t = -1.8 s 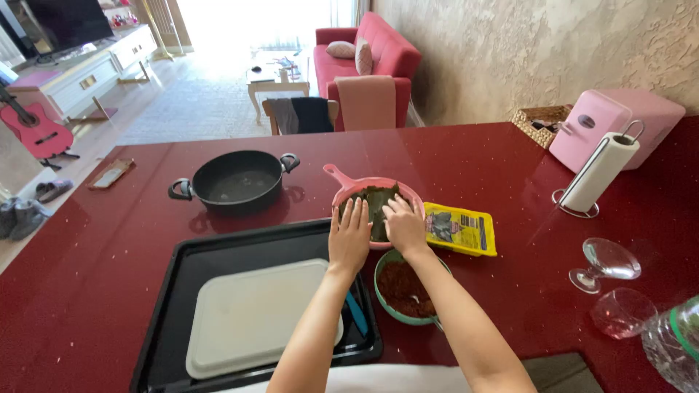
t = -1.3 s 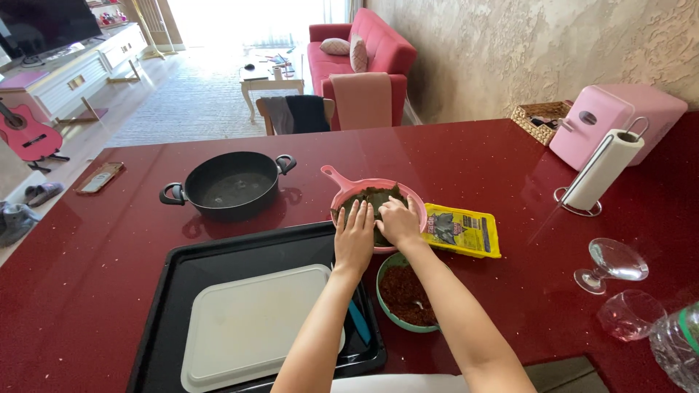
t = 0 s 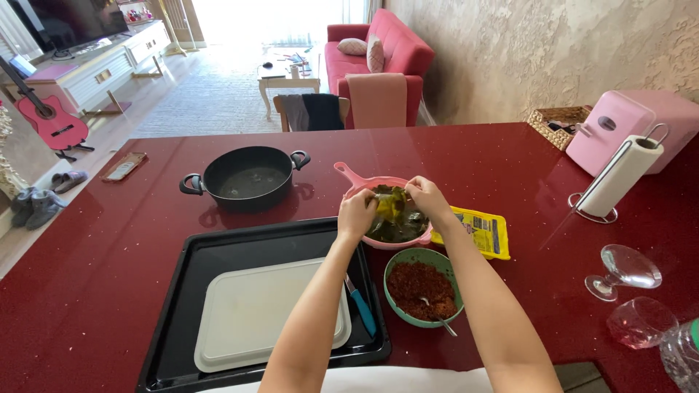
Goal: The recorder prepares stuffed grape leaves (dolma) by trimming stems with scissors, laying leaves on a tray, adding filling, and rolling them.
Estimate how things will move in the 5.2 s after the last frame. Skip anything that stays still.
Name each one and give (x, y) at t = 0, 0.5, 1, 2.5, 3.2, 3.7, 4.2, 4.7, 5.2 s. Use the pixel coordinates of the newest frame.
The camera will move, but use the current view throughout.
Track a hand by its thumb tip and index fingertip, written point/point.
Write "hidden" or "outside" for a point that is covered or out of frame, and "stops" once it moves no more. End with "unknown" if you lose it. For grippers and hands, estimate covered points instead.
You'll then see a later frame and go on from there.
large green grape leaf: (390, 204) (381, 205) (383, 201) (380, 200) (372, 207) (383, 208) (383, 211) (388, 209) (385, 205)
left hand: (375, 197)/(373, 196) (369, 190)/(365, 184) (375, 195)/(368, 187) (359, 204)/(360, 198) (353, 206)/(350, 199) (388, 230)/(382, 216) (385, 233)/(381, 223) (397, 220)/(385, 193) (373, 194)/(375, 189)
right hand: (406, 186)/(404, 189) (388, 208)/(392, 194) (389, 202)/(393, 185) (394, 199)/(392, 184) (396, 201)/(393, 203) (398, 233)/(386, 213) (399, 235)/(385, 220) (392, 198)/(388, 194) (394, 194)/(394, 188)

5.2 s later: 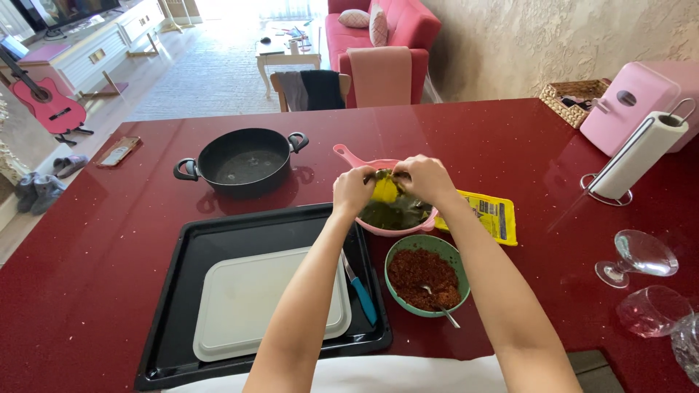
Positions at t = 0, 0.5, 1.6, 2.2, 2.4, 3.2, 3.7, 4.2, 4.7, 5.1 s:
large green grape leaf: (386, 188) (378, 182) (275, 263) (273, 266) (271, 265) (280, 260) (275, 257) stops
left hand: (373, 177)/(375, 171) (368, 171)/(368, 162) (268, 291)/(274, 278) (282, 282)/(283, 276) (280, 280)/(280, 274) (250, 243)/(264, 250) (267, 253)/(269, 247) (282, 253)/(280, 245) (274, 237)/(275, 240) (272, 232)/(275, 234)
right hand: (395, 177)/(395, 171) (392, 175)/(391, 165) (296, 273)/(287, 266) (292, 283)/(284, 273) (288, 279)/(283, 271) (295, 228)/(297, 237) (282, 243)/(280, 241) (283, 244)/(281, 238) (282, 239)/(283, 231) (278, 233)/(279, 225)

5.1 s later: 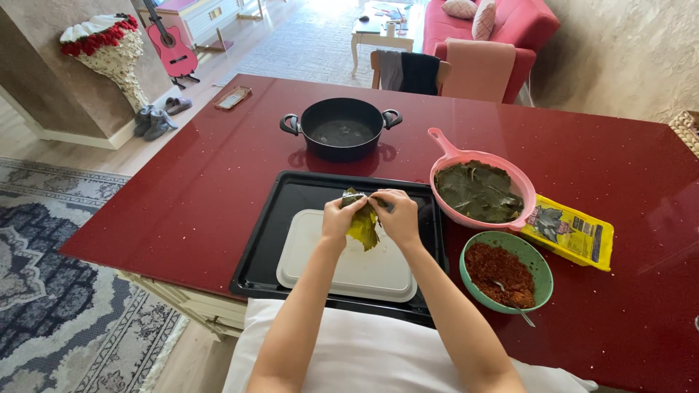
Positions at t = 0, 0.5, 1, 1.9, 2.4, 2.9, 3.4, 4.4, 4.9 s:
large green grape leaf: (362, 218) (359, 214) (356, 223) (359, 234) (359, 228) (358, 230) (361, 232) (359, 232) (355, 213)
knife with blue handle: (425, 262) (425, 262) (425, 262) (425, 262) (425, 262) (425, 262) (427, 232) (421, 231) (401, 211)
white plastic cutting board: (348, 254) (348, 254) (348, 254) (348, 254) (348, 254) (348, 254) (348, 254) (352, 251) (345, 230)
left hand: (363, 199)/(364, 201) (361, 195)/(362, 201) (364, 203)/(362, 208) (355, 223)/(343, 212) (361, 245)/(352, 234) (350, 253)/(348, 249) (371, 243)/(370, 224) (367, 300)/(368, 240) (359, 275)/(363, 219)
right hand: (371, 200)/(373, 194) (370, 199)/(371, 193) (370, 205)/(369, 198) (375, 222)/(374, 216) (376, 229)/(375, 218) (371, 251)/(369, 235) (417, 243)/(420, 235) (415, 246)/(420, 236) (402, 232)/(407, 215)

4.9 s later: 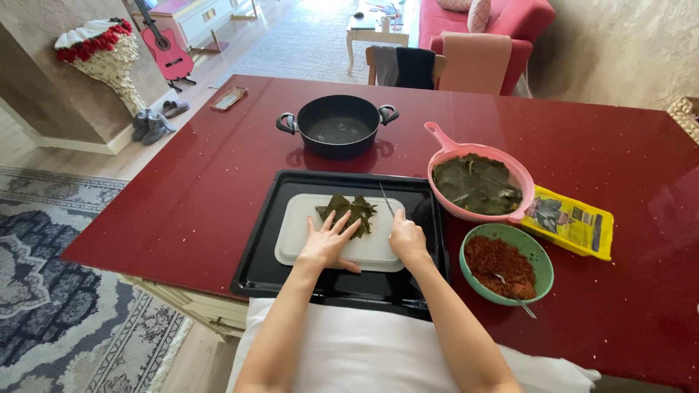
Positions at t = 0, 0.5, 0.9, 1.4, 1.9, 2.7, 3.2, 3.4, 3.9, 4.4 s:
knife with blue handle: (392, 212) (368, 198) (364, 204) (363, 210) (361, 212) (367, 216) (370, 219) (371, 219) (376, 222) (390, 223)
small ragged grape leaf scrap: hidden hidden hidden hidden hidden hidden (364, 204) (364, 204) (368, 205) (380, 204)
left hand: (356, 276)/(358, 220) (353, 221)/(349, 208) stops
right hand: (398, 231)/(403, 214) (377, 213)/(377, 201) (371, 219)/(368, 207) (371, 229)/(363, 208) (362, 224)/(361, 208) (378, 237)/(370, 217) (379, 240)/(373, 220) (382, 242)/(375, 221) (388, 243)/(381, 223) (402, 243)/(394, 223)

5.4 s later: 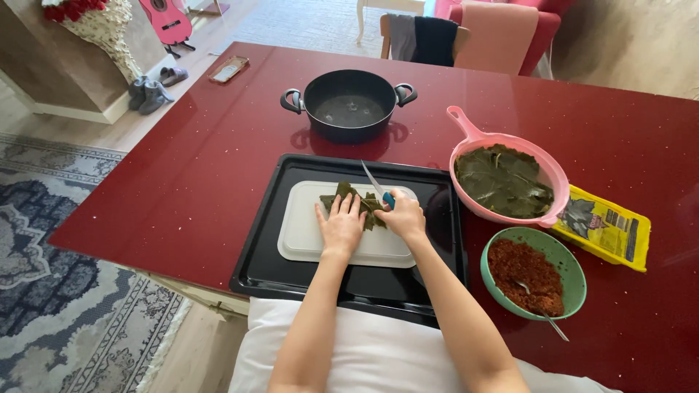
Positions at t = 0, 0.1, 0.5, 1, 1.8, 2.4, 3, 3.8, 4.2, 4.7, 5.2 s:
knife with blue handle: (382, 192) (382, 191) (396, 180) (392, 171) (389, 139) (368, 109) (368, 121) (371, 132) (357, 182) (369, 173) (370, 166)
small ragged grape leaf scrap: (375, 206) (374, 207) (383, 199) (381, 189) (367, 160) (356, 117) (357, 133) stops
left hand: (364, 213)/(356, 195) (364, 213)/(356, 195) (363, 213)/(355, 195) (377, 198)/(371, 177) (346, 161)/(347, 155) (342, 142)/(341, 112) (341, 138)/(343, 127) (337, 155)/(331, 139) (339, 193)/(333, 179) (336, 179)/(338, 173) (344, 180)/(339, 169)
right hand: (375, 214)/(387, 201) (378, 212)/(386, 201) (390, 198)/(396, 190) (390, 185)/(383, 180) (386, 156)/(389, 153) (374, 124)/(372, 102) (370, 137)/(373, 126) (373, 145)/(374, 140) (351, 205)/(363, 200) (365, 193)/(371, 190) (368, 180)/(370, 182)

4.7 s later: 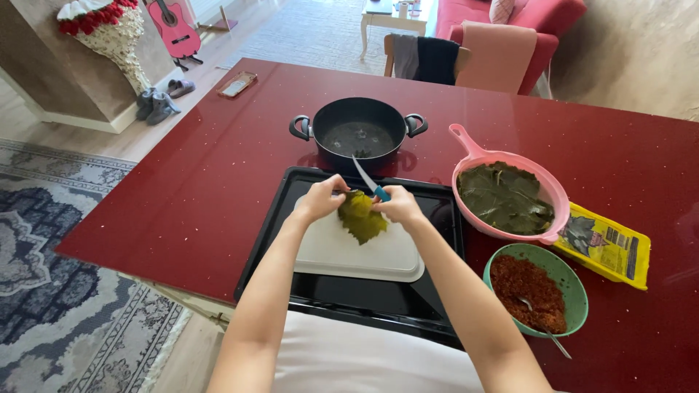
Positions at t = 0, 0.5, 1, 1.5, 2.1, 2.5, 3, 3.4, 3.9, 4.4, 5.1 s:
large green grape leaf: (362, 216) (364, 209) (361, 193) (362, 223) (359, 229) (361, 226) (364, 224) (359, 226) (365, 223) stops
knife with blue handle: (376, 188) (377, 181) (378, 174) (377, 221) (365, 202) (348, 199) (348, 193) (371, 220) (370, 252) (371, 257) (379, 263)
left hand: (343, 194)/(345, 188) (351, 195)/(347, 185) (333, 187)/(338, 179) (334, 238)/(341, 234) (340, 237)/(347, 223) (348, 240)/(352, 227) (355, 239)/(353, 224) (351, 258)/(351, 244) (353, 258)/(349, 252) (344, 257)/(352, 249) (346, 258)/(353, 250)
right hand: (372, 208)/(377, 205) (375, 195)/(377, 197) (376, 185)/(375, 183) (383, 232)/(379, 227) (364, 217)/(366, 210) (352, 205)/(355, 200) (349, 200)/(350, 192) (373, 229)/(377, 216) (382, 265)/(368, 250) (387, 269)/(372, 253) (394, 275)/(380, 260)

